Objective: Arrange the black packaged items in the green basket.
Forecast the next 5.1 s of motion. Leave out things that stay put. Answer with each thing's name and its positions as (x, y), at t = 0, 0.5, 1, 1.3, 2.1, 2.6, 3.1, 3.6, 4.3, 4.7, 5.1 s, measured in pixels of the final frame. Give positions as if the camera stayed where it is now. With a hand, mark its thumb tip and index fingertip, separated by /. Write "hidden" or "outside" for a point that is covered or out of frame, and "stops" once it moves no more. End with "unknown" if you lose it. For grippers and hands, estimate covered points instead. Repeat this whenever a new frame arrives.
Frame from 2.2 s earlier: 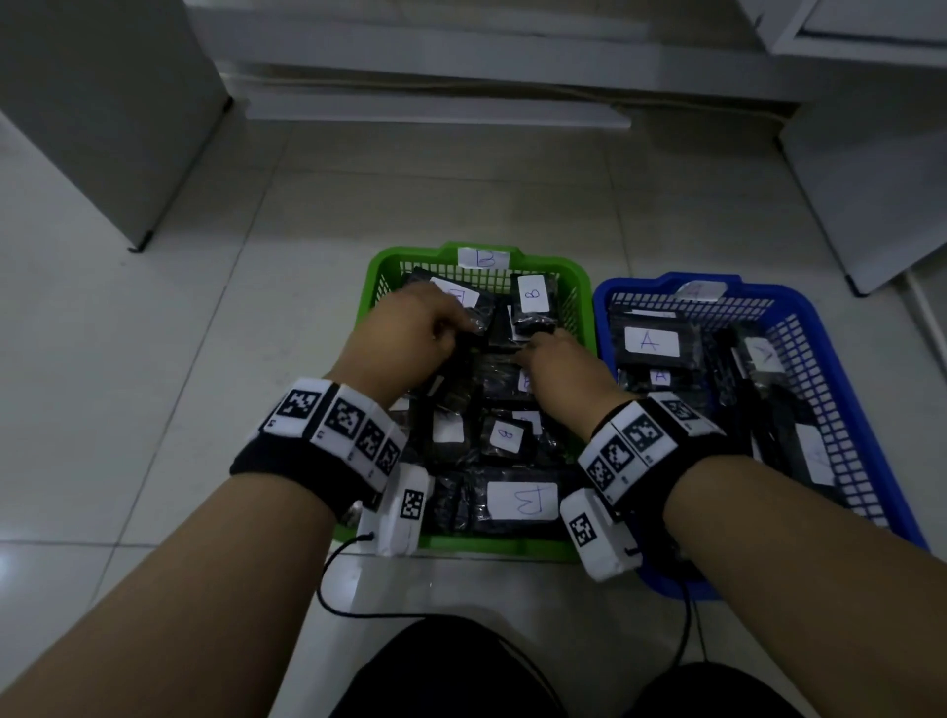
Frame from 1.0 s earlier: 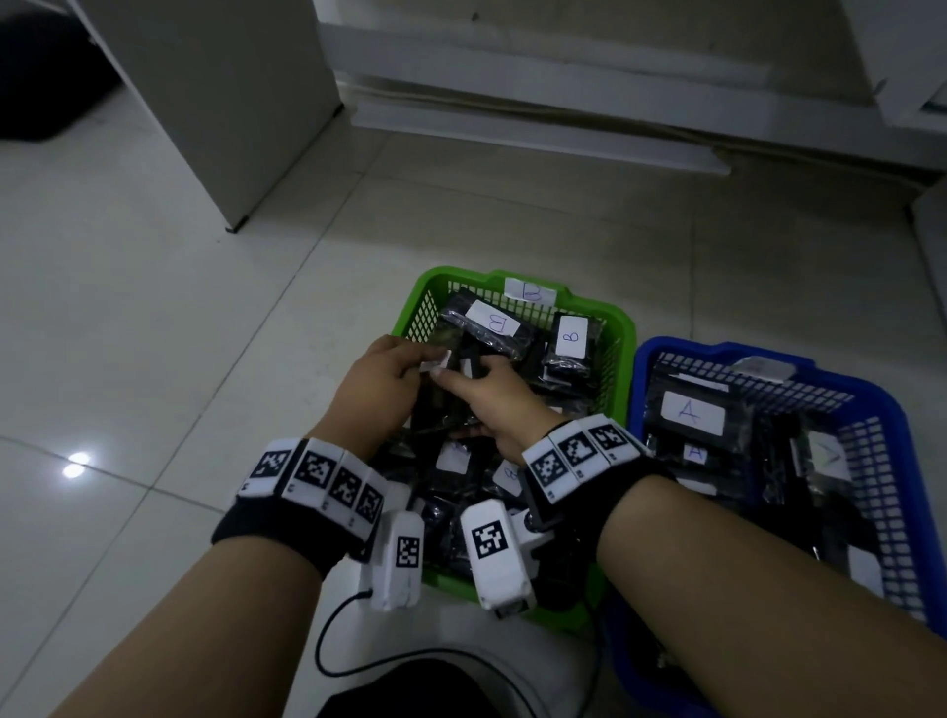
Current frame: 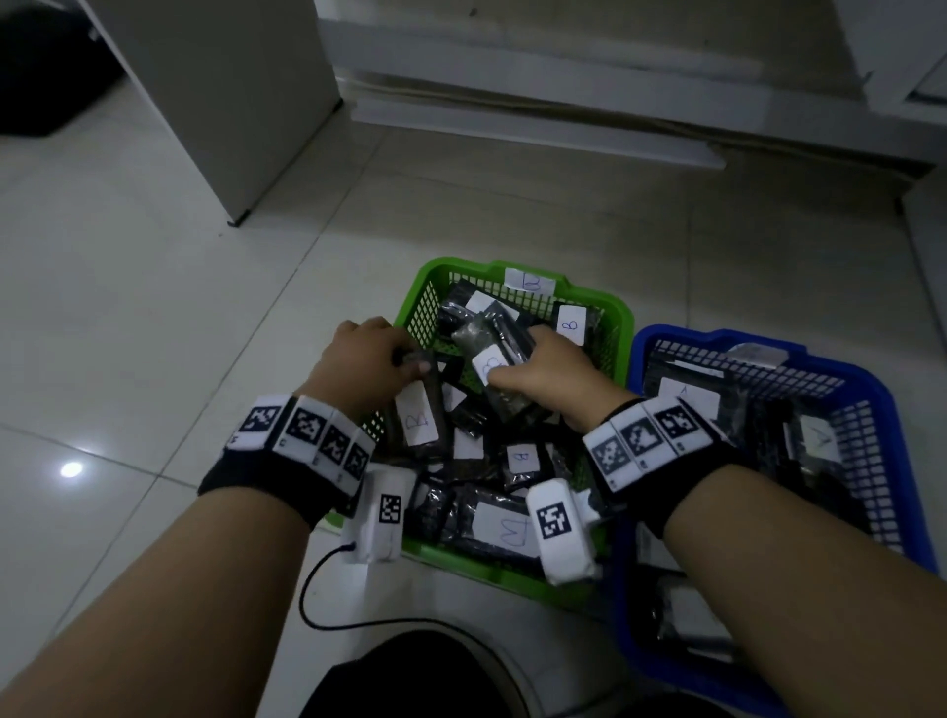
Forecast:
olive-black package labeled B: (496, 360) (465, 386) (446, 374) (445, 362) hidden hidden (420, 352) stops
flat black package labeled B: (419, 410) (400, 405) (388, 400) (380, 387) (460, 352) (524, 400) (528, 416) stops
small black package labeled B: hidden hidden hidden hidden hidden (409, 432) (404, 467) (433, 434) (425, 430) (425, 418) (423, 426)
black package labeled B: (469, 446) (469, 446) (469, 446) (469, 446) (469, 446) (469, 446) (455, 432) (510, 449) hidden hidden hidden
left hand: (428, 364)/(413, 354) (396, 364)/(399, 348) (383, 352)/(387, 349) (376, 331)/(381, 332) (432, 343)/(436, 304) (443, 396)/(455, 358) (408, 490)/(416, 455) (430, 420)/(450, 397) (407, 455)/(435, 389) (406, 474)/(416, 384) (403, 463)/(409, 400)
right hand: (485, 374)/(505, 355) (452, 384)/(462, 374) (425, 365)/(424, 373) (431, 349)/(423, 367) (463, 358)/(458, 354) (556, 396)/(547, 365) (458, 451)/(485, 414) (566, 435)/(543, 404) (476, 453)/(447, 467) (462, 450)/(452, 443) (443, 469)/(453, 415)

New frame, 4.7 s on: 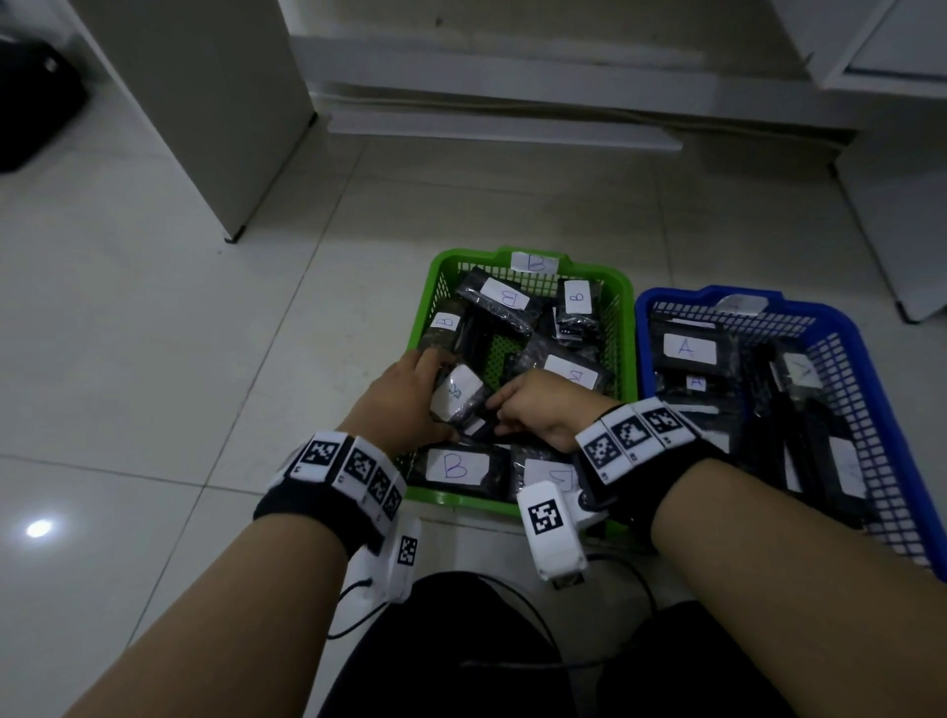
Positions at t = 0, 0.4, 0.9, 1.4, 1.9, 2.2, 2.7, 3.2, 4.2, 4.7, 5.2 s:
flat black package labeled B: (564, 369) (564, 369) (564, 369) (564, 369) (564, 369) (564, 369) (564, 369) (564, 369) (547, 382) (554, 381) (563, 371)
small black package labeled B: (460, 395) (460, 402) (455, 424) (459, 426) (454, 433) (442, 427) (441, 424) (448, 452) (447, 437) stops
wide black package labeled B: (545, 472) (545, 472) (545, 472) (549, 487) stops
left hand: (454, 445)/(449, 364) (450, 435)/(446, 378) (471, 461)/(464, 393) (457, 487)/(464, 396) (457, 496)/(454, 406) (442, 493)/(450, 401) (448, 482)/(449, 395) (462, 497)/(467, 406) (481, 387)/(493, 386) (512, 384)/(509, 373) (515, 362)/(517, 358)
right hand: (501, 417)/(489, 414) (488, 435)/(485, 389) (487, 447)/(486, 440) (548, 515)/(542, 454) (507, 437)/(512, 425) (498, 451)/(498, 439) (461, 490)/(493, 475) (493, 458)/(485, 441) (568, 406)/(554, 359) (568, 423)/(542, 351) (580, 395)/(550, 340)

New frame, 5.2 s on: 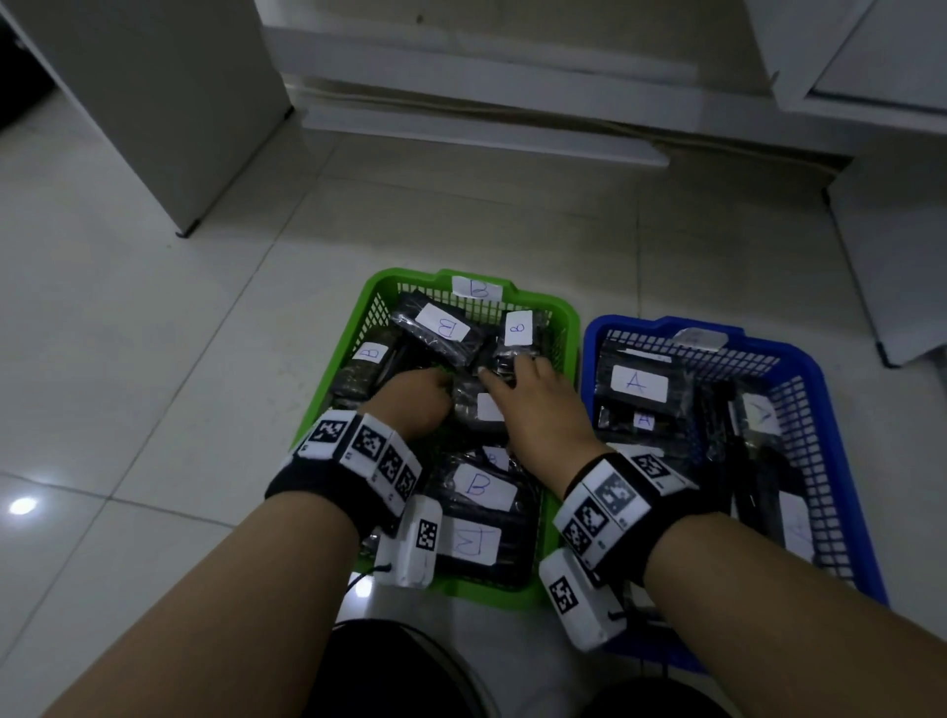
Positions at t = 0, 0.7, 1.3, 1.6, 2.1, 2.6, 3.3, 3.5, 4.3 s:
small black package labeled B: (372, 462) (372, 462) (372, 462) (370, 455) (379, 448) (428, 477) (402, 502) (438, 475) (456, 477)
black package labeled B: (479, 487) (479, 487) hidden hidden hidden (395, 443) (341, 497) (349, 512) (357, 455)
left hand: (445, 387)/(453, 382) (373, 373)/(379, 343) (348, 438)/(370, 371) (350, 446)/(370, 365) (356, 437)/(369, 362) (360, 423)/(375, 377) (352, 474)/(364, 446) (355, 485)/(359, 464) (357, 434)/(366, 420)
right hand: (514, 427)/(487, 365) (457, 369)/(440, 354) (383, 437)/(369, 437) (379, 433)/(376, 427) (377, 437)/(366, 426) (413, 439)/(426, 430) (387, 471)/(379, 453) (422, 445)/(417, 437) (472, 554)/(479, 491)

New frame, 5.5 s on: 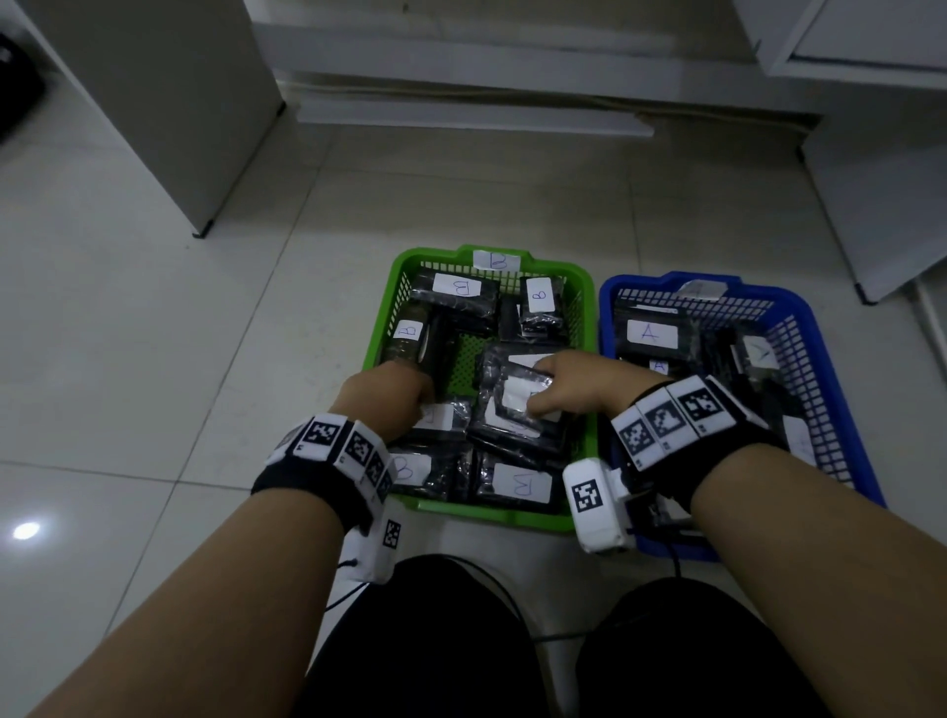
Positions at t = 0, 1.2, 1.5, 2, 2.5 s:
wide black package labeled B: (522, 404) (515, 416) (520, 406) (515, 453) (433, 387)
left hand: (417, 406)/(435, 401) (464, 414)/(475, 388) (454, 417)/(476, 407) (427, 443)/(453, 426) (376, 386)/(397, 362)
right hand: (528, 410)/(536, 399) (525, 443)/(521, 390) (531, 411)/(526, 388) (528, 443)/(516, 426) (453, 380)/(438, 368)

